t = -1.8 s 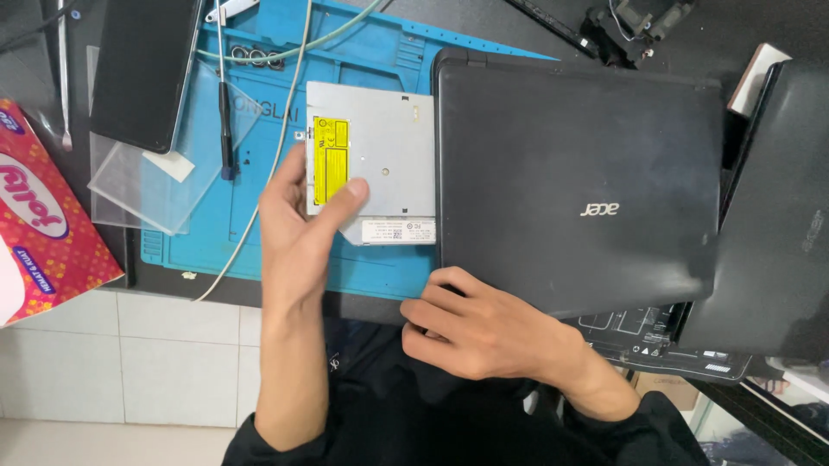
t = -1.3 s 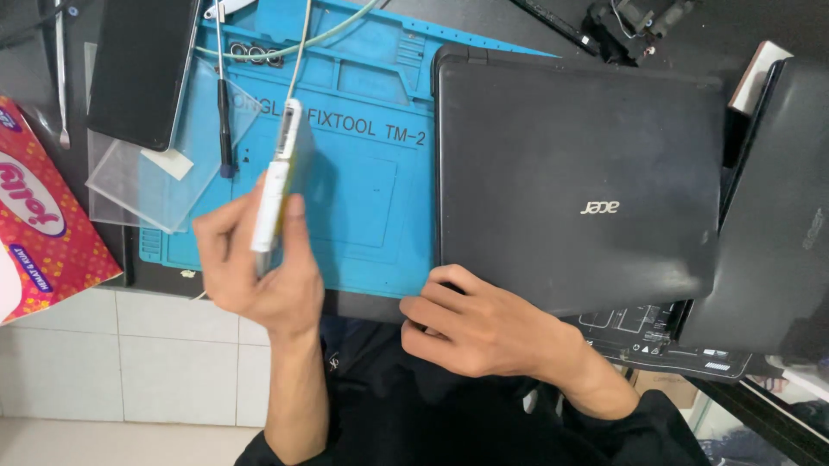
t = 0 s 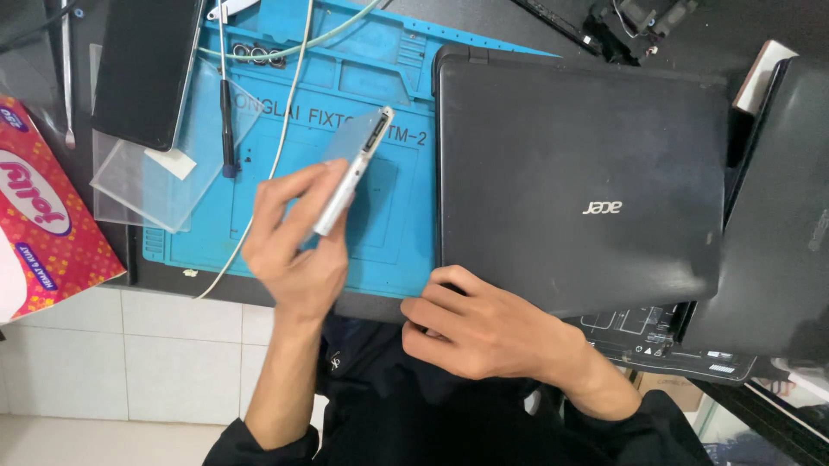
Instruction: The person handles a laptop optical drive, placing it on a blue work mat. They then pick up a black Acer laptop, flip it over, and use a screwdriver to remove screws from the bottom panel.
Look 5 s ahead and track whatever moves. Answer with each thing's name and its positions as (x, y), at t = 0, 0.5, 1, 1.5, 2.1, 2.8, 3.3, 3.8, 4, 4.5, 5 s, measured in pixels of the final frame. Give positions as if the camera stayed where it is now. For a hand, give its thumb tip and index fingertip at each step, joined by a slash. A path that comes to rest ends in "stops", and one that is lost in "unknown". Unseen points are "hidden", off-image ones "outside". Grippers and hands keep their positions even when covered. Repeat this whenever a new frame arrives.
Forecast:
silver optical drive: (352, 162) (312, 181) (340, 208) (393, 190) (386, 165) (392, 150) (400, 163) (389, 141) (382, 146) (375, 140) (367, 134)
slim matte black Acer laptop: (579, 181) (583, 178) (589, 179) (590, 171) (583, 164) (587, 165) (581, 171) (580, 168) (579, 169) (562, 179) (562, 179)
left hand: (345, 195)/(336, 166) (298, 190)/(264, 146) (304, 196)/(290, 146) (390, 137)/(409, 98) (404, 121)/(427, 79) (406, 90)/(407, 52) (431, 80)/(424, 41) (343, 13)/(354, 50) (371, 114)/(358, 56) (365, 115)/(342, 38) (358, 107)/(340, 83)
right hand: (424, 333)/(422, 331) (441, 347)/(437, 343) (454, 364)/(466, 357) (457, 373)/(477, 367) (447, 352)/(473, 354) (447, 352)/(466, 353) (449, 362)/(455, 354) (434, 348)/(441, 345) (436, 351)/(442, 342) (468, 355)/(486, 352) (621, 174)/(635, 156)

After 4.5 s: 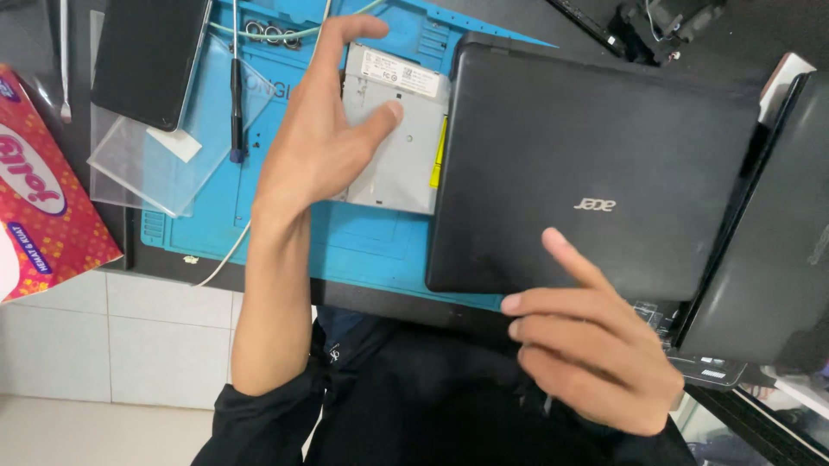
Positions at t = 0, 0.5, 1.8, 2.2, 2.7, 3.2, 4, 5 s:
silver optical drive: (398, 135) (397, 127) (582, 191) (611, 177) (597, 154) stops
slim matte black Acer laptop: (589, 171) (589, 171) (589, 171) (589, 171) (561, 183) (593, 199) stops
thick black Acer laptop: (775, 233) (775, 233) (775, 233) (775, 233) (775, 233) (775, 233) (804, 245) (687, 265)
left hand: (394, 109)/(376, 28) (385, 100)/(368, 74) (546, 248)/(589, 231) (561, 253)/(600, 224) (473, 191)/(447, 126) (553, 153)/(562, 97) outside (686, 155)/(625, 155)
right hand: (495, 363)/(513, 361) (653, 181)/(671, 163) (622, 213)/(662, 177) (615, 212)/(649, 174) (658, 217)/(745, 186) (742, 262)/(816, 248) (759, 366)/(775, 374) (809, 398)/(828, 366)

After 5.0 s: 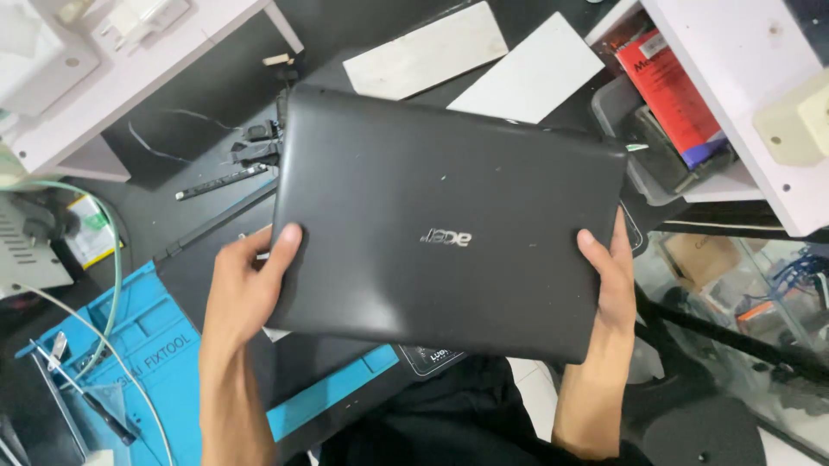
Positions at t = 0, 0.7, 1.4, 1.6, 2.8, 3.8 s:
slim matte black Acer laptop: (207, 278) (207, 278) (207, 278) (207, 278) (207, 278) (311, 276)
thick black Acer laptop: (443, 227) (274, 383) (231, 425) (197, 431) (164, 422) (119, 434)
left hand: (296, 229)/(300, 243) outside/(187, 456) outside outside outside (202, 301)/(156, 270)
right hand: (582, 236)/(592, 187) (340, 317)/(341, 259) (288, 367)/(277, 302) (222, 392)/(201, 320) (78, 368)/(21, 349) (387, 210)/(419, 180)

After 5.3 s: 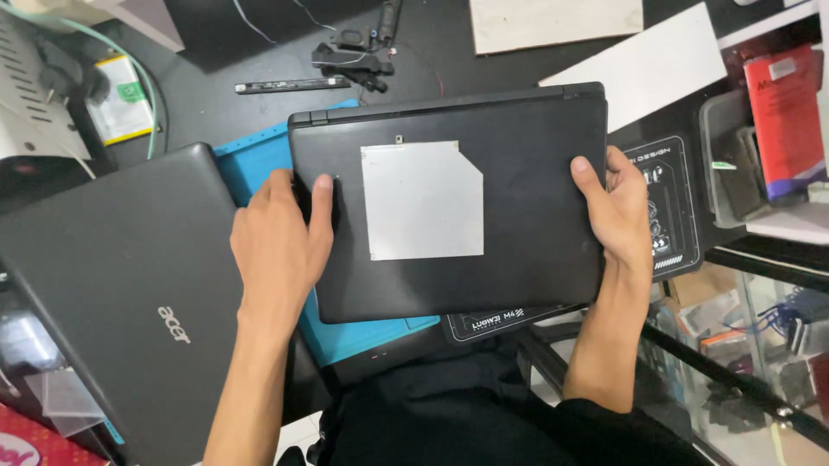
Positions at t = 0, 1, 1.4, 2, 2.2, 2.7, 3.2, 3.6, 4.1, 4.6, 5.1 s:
silver optical drive: (421, 201) (629, 102) (638, 86) stops
slim matte black Acer laptop: (449, 203) (635, 139) (630, 135) (646, 137) (642, 141) (667, 139) (655, 155) (639, 125) stops
thick black Acer laptop: (149, 317) (149, 317) (149, 317) (149, 317) (149, 317) (149, 317) (149, 317) (149, 317) (149, 317) (146, 342) (201, 343)
left hand: (324, 182)/(295, 183) (594, 3)/outside unknown
right hand: (578, 163)/(573, 156) (723, 235)/(707, 220) (704, 225)/(681, 241) (727, 221)/(690, 249) (724, 222)/(689, 250) (696, 228)/(681, 244) (686, 242)/(683, 244) (673, 241)/(679, 245) (425, 268)/(422, 250) (261, 326)/(260, 263) (275, 322)/(285, 256)

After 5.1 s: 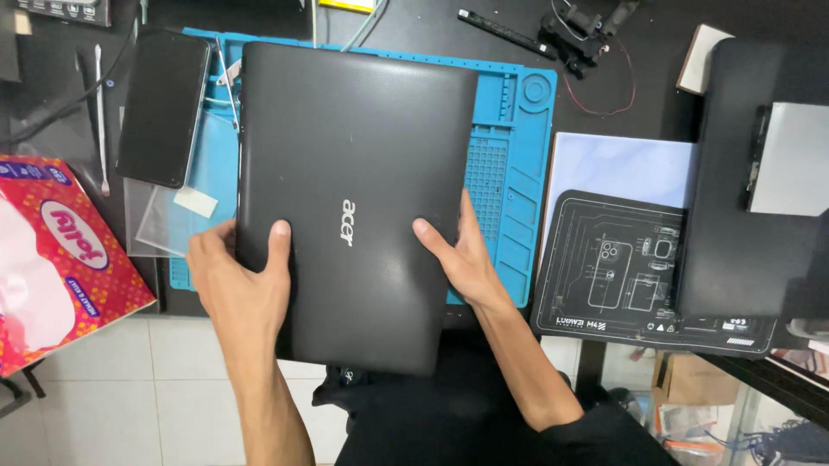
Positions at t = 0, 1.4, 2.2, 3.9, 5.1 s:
thick black Acer laptop: (352, 210) (481, 232) (551, 216) (259, 258) (468, 201)
left hand: (285, 226)/(237, 226) (513, 150)/(492, 123) (485, 58)/(499, 46) (90, 317)/(62, 266) (388, 166)/(333, 174)
right hand: (415, 224)/(435, 171) (503, 334)/(474, 309) (469, 342)/(496, 299) (423, 232)/(450, 166) (570, 197)/(620, 173)

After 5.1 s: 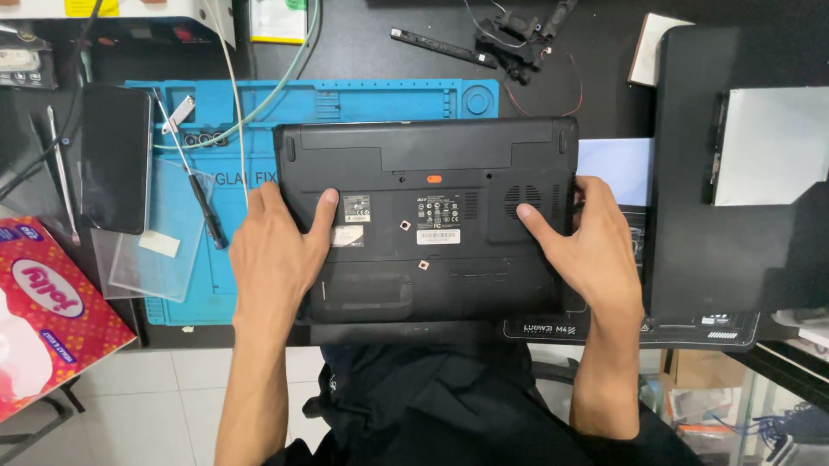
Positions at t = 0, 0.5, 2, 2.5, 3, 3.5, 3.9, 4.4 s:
black-handled screwdriver: (194, 181) (194, 181) (194, 181) (194, 181) (194, 181) (194, 181) (184, 191) (175, 200)
left hand: (332, 197)/(279, 208) (337, 191)/(285, 207) (324, 191)/(287, 142) (311, 190)/(281, 144) (306, 176)/(286, 132) (299, 169)/(292, 129) (216, 213)/(193, 210) (185, 216)/(195, 220)
right hand: (523, 213)/(575, 184) (521, 209)/(568, 172) (517, 157)/(530, 124) (536, 145)/(550, 130) (529, 135)/(543, 121) (527, 142)/(531, 126) (538, 143)/(541, 125) (540, 142)/(544, 121)

